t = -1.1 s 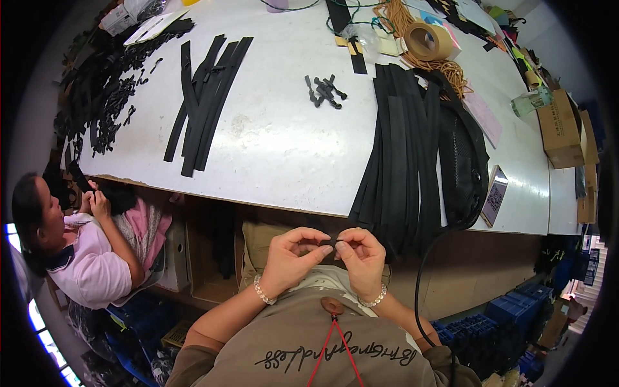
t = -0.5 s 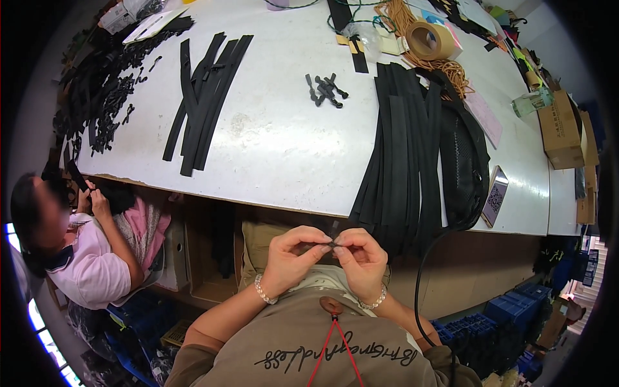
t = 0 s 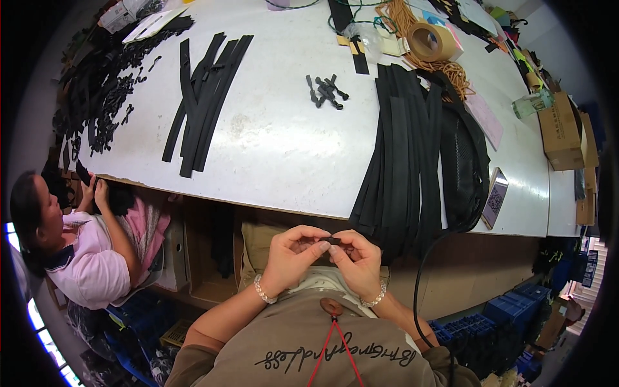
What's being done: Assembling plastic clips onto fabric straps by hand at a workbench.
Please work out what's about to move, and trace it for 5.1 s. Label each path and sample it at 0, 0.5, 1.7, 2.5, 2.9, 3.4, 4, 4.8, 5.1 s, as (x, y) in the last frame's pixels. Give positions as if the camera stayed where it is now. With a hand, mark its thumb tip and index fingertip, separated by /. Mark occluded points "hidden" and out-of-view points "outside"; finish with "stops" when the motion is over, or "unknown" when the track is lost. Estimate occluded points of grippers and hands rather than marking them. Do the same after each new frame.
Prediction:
black fabric strap with clip: (331, 241) (332, 243) (327, 231) (321, 233) (325, 237) stops
left hand: (326, 248)/(329, 238) (329, 248)/(334, 239) (327, 244)/(330, 227) outside (311, 251)/(316, 236) (320, 230)/(322, 231) (320, 226)/(321, 226) (320, 227)/(323, 226) (322, 224)/(327, 223)
right hand: (334, 250)/(335, 243) (335, 247)/(340, 249) (335, 240)/(338, 240) (336, 240)/(338, 239) (338, 238)/(335, 239) (334, 231)/(334, 231) (335, 228)/(334, 229) (337, 228)/(339, 229) (338, 226)/(343, 231)

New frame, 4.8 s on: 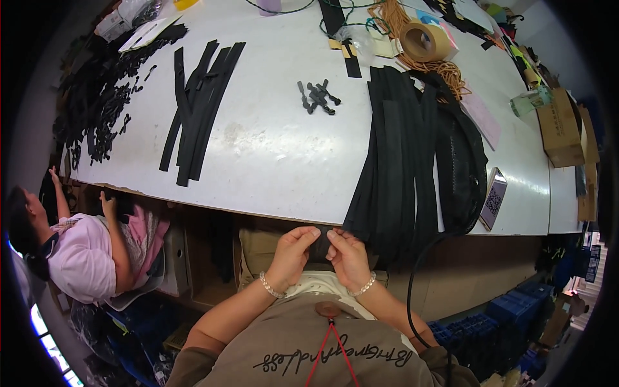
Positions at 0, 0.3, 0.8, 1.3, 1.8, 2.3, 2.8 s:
left hand: (315, 232)/(319, 231) (316, 229)/(322, 228) (316, 249)/(318, 242) (319, 258)/(319, 253) (317, 246)/(321, 235) (318, 246)/(321, 235) (317, 247)/(318, 240)
right hand: (332, 233)/(334, 234) (333, 232)/(338, 236) (331, 249)/(332, 243) (331, 258)/(332, 252) (326, 254)/(330, 251) stops

